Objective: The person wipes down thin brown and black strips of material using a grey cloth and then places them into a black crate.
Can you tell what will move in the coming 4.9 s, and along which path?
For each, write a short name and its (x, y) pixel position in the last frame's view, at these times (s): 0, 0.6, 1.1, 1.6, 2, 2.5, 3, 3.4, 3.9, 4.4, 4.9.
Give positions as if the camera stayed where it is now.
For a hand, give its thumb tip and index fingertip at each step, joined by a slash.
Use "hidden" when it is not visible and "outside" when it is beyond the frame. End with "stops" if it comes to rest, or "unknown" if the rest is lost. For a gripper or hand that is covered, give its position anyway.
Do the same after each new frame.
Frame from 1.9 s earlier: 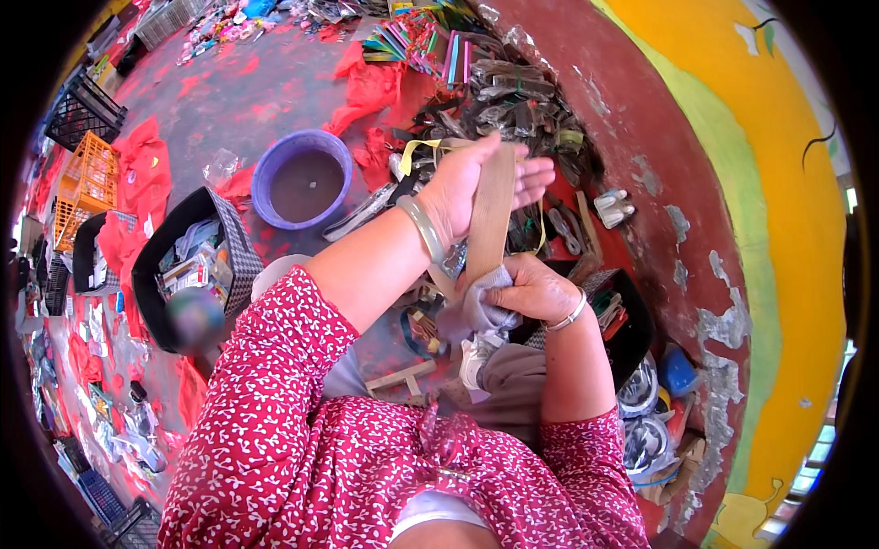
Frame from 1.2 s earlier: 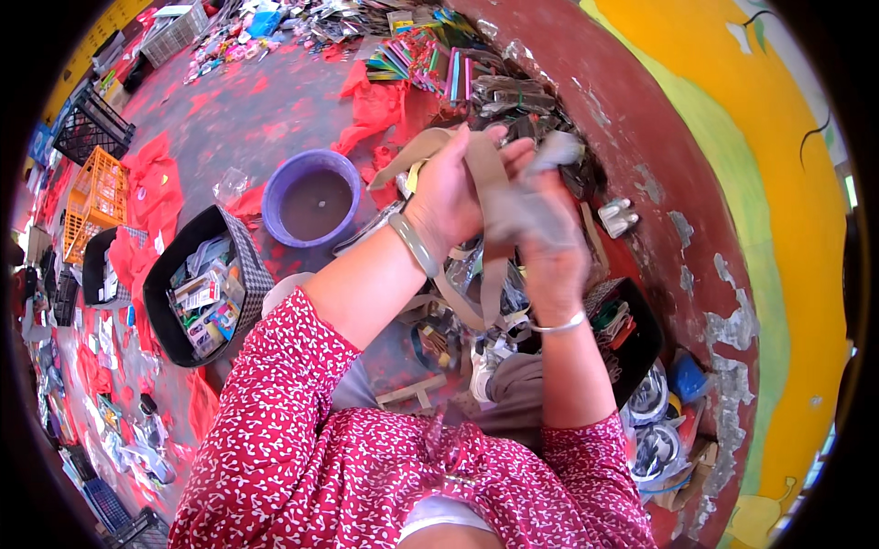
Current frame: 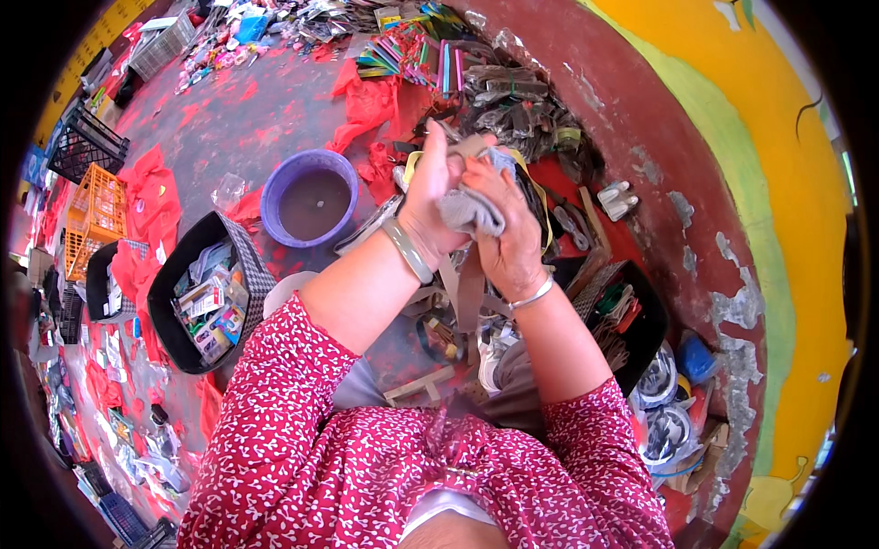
grey cloth: (471, 207) (494, 183) (509, 173) (527, 237) (506, 265) (468, 208) (463, 205) (466, 191) (472, 193) (568, 203) (501, 232)
long tan strap: (470, 272) (490, 271) (503, 246) (477, 189) (450, 184) (474, 147) (455, 150) (458, 149) (466, 152) (476, 189) (476, 169)
left hand: (430, 127)/(498, 141) (449, 144)/(513, 149) (470, 150)/(531, 163) (434, 118)/(485, 117) (389, 104)/(429, 103) (448, 115)/(499, 111) (425, 118)/(474, 118) (431, 129)/(475, 125) (431, 127)/(491, 137) (438, 116)/(483, 116) (431, 101)/(484, 120)
right hand: (479, 211)/(471, 179) (504, 182)/(500, 153) (523, 174)/(516, 150) (525, 196)/(502, 191) (495, 250)/(484, 244) (488, 210)/(486, 182) (470, 217)/(466, 184) (476, 200)/(476, 171) (485, 197)/(483, 172) (578, 166)/(560, 165) (495, 201)/(483, 194)

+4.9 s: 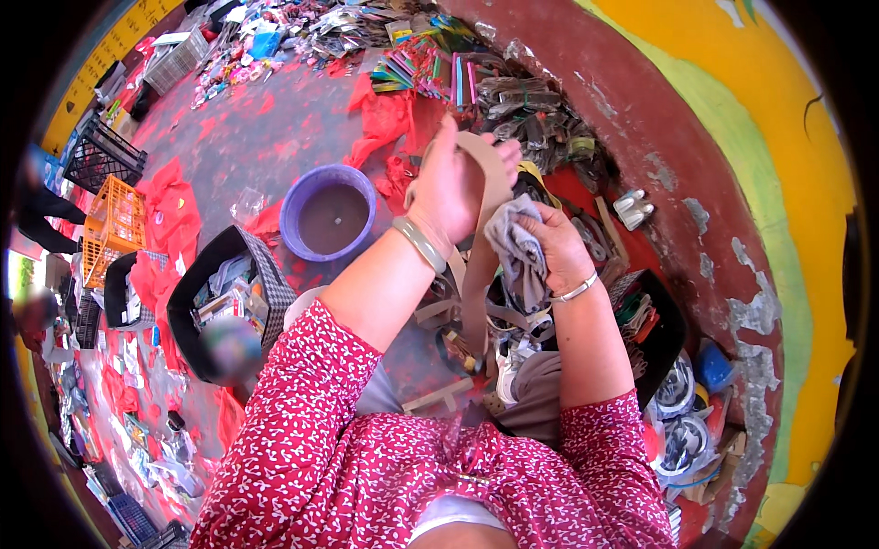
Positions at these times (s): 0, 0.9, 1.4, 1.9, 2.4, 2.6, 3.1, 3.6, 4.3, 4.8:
grey cloth: (518, 247) (505, 207) (504, 201) (512, 196) (546, 175) (562, 230) (520, 239) (485, 216) (520, 186) (566, 205)
long tan strap: (493, 185) (502, 177) (497, 172) (493, 173) (515, 224) (495, 211) (495, 179) (498, 172) (505, 265) (504, 219)
left hand: (446, 118)/(499, 135) (460, 146)/(530, 166) (463, 152)/(527, 166) (464, 152)/(520, 159) (491, 159)/(536, 167) (456, 133)/(497, 134) (481, 135)/(518, 157) (467, 143)/(526, 153) (481, 159)/(536, 172) (485, 148)/(518, 153)
right hand: (512, 216)/(500, 210) (505, 214)/(509, 193) (511, 201)/(519, 188) (517, 197)/(527, 182) (548, 185)/(554, 166) (559, 206)/(545, 187) (521, 202)/(506, 194) (505, 226)/(497, 192) (524, 195)/(531, 179) (573, 183)/(564, 172)

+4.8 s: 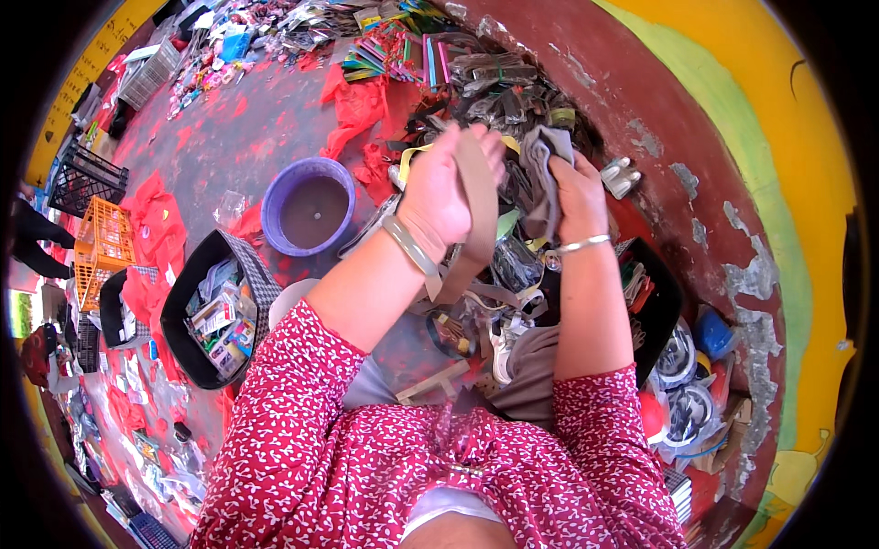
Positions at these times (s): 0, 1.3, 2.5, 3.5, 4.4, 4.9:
grey cloth: (545, 176) (499, 146) (493, 253) (569, 169) (467, 174) (562, 194)
long tan strap: (479, 195) (498, 220) (441, 166) (481, 156) (459, 142) (475, 165)
left hand: (452, 123)/(489, 126) (463, 140)/(521, 150) (385, 93)/(457, 86) (414, 109)/(485, 105) (434, 132)/(499, 134) (437, 112)/(483, 112)
right hand: (550, 152)/(541, 142) (506, 163)/(505, 138) (487, 245)/(463, 228) (561, 165)/(564, 136) (489, 176)/(490, 153) (552, 171)/(539, 146)

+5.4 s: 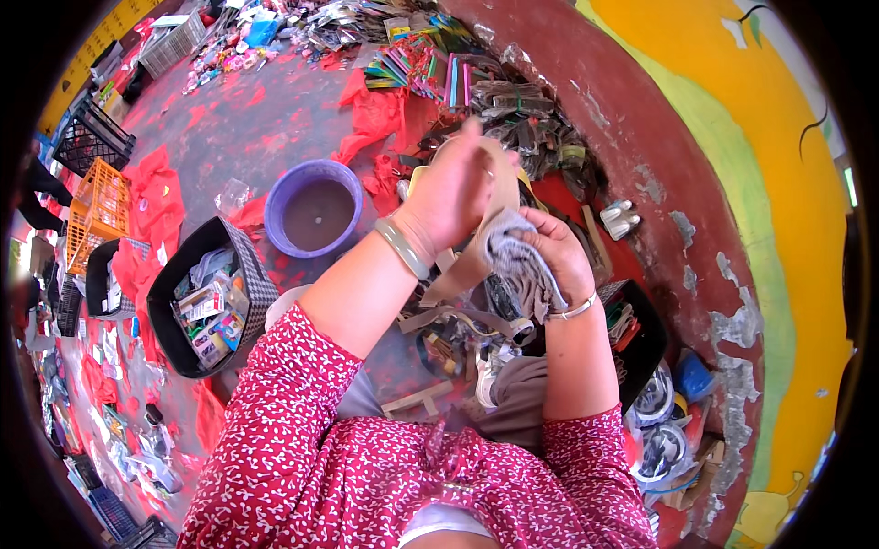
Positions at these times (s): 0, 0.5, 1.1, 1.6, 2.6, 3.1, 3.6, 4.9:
grey cloth: (519, 261) (474, 217) (526, 177) (500, 202) (516, 253) (514, 191) (541, 181) (506, 286)
long tan strap: (500, 192) (490, 171) (506, 235) (480, 281) (486, 233) (499, 278) (504, 237) (487, 200)
left hand: (469, 127)/(507, 144) (466, 145)/(516, 154) (484, 169)/(536, 179) (469, 160)/(521, 173) (498, 148)/(517, 155) (489, 171)/(547, 186) (491, 166)/(541, 182) (445, 118)/(503, 141)
right hand: (518, 228)/(501, 214) (504, 223)/(501, 191) (525, 191)/(530, 175) (508, 211)/(515, 193) (522, 224)/(507, 210) (519, 198)/(526, 182) (549, 186)/(557, 174) (490, 248)/(478, 251)

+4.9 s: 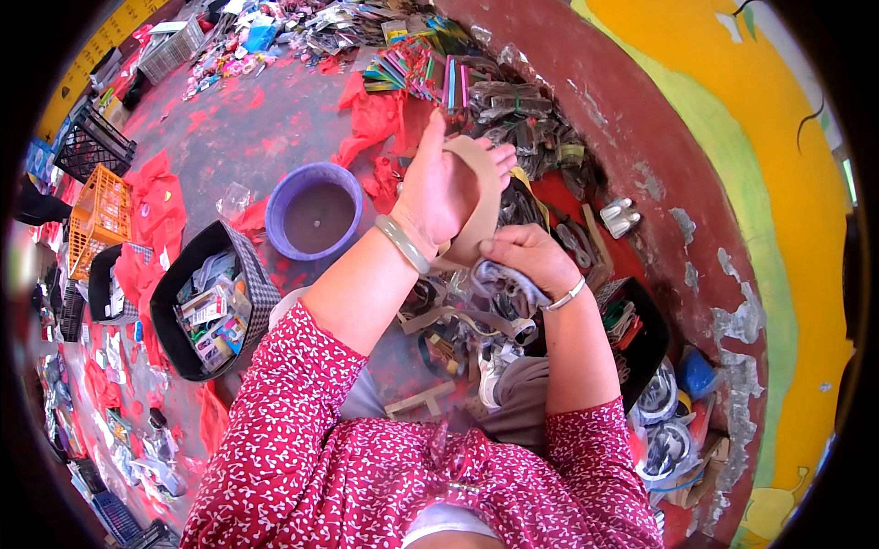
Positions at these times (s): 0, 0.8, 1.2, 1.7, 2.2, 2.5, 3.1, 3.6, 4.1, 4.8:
grey cloth: (505, 284) (508, 212) (527, 189) (520, 186) (498, 213) (528, 194) (477, 215) (527, 189) (494, 203) (479, 191)
long tan strap: (485, 199) (490, 286) (510, 236) (506, 237) (484, 178) (513, 251) (488, 166) (507, 208) (366, 234) (360, 240)
left hand: (442, 119)/(499, 141) (479, 156)/(538, 178) (492, 162)/(551, 180) (483, 162)/(540, 181) (462, 155)/(519, 171) (484, 164)/(539, 182) (457, 146)/(516, 164) (488, 170)/(532, 179) (471, 154)/(511, 176) (464, 154)/(507, 177)
right hand: (489, 246)/(477, 250) (523, 209)/(527, 173) (539, 199)/(538, 169) (534, 200)/(531, 170) (513, 216)/(510, 187) (535, 201)/(532, 172) (503, 217)/(498, 189) (535, 203)/(530, 173) (517, 217)/(509, 183) (500, 204)/(495, 173)

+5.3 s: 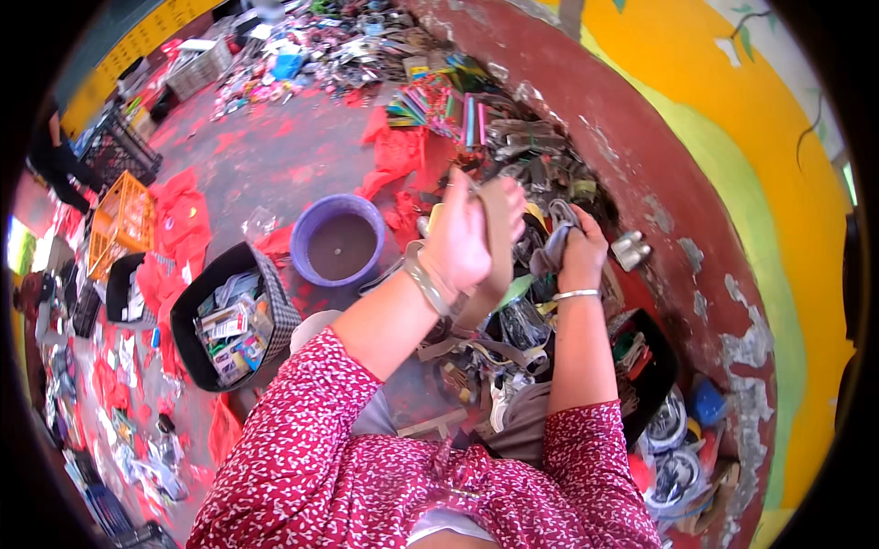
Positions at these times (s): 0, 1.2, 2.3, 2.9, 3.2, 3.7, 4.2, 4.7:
grey cloth: (555, 236) (508, 291) (502, 243) (497, 245) (503, 267) (515, 307) (528, 304) (494, 243)
long tan strap: (496, 233) (483, 239) (487, 278) (481, 258) (461, 231) (487, 244) (496, 245) (499, 195)
left hand: (450, 173)/(508, 181) (491, 213)/(505, 187) (459, 199)/(520, 216) (449, 184)/(502, 197) (417, 160)/(473, 163) (478, 182)/(505, 188) (485, 188)/(523, 197) (449, 176)/(503, 179)
right hand: (564, 229)/(565, 203) (511, 248)/(497, 248) (507, 232)/(503, 216) (514, 230)/(509, 214) (500, 277)/(495, 262) (506, 248)/(487, 245) (520, 260)/(518, 273) (501, 256)/(500, 224)

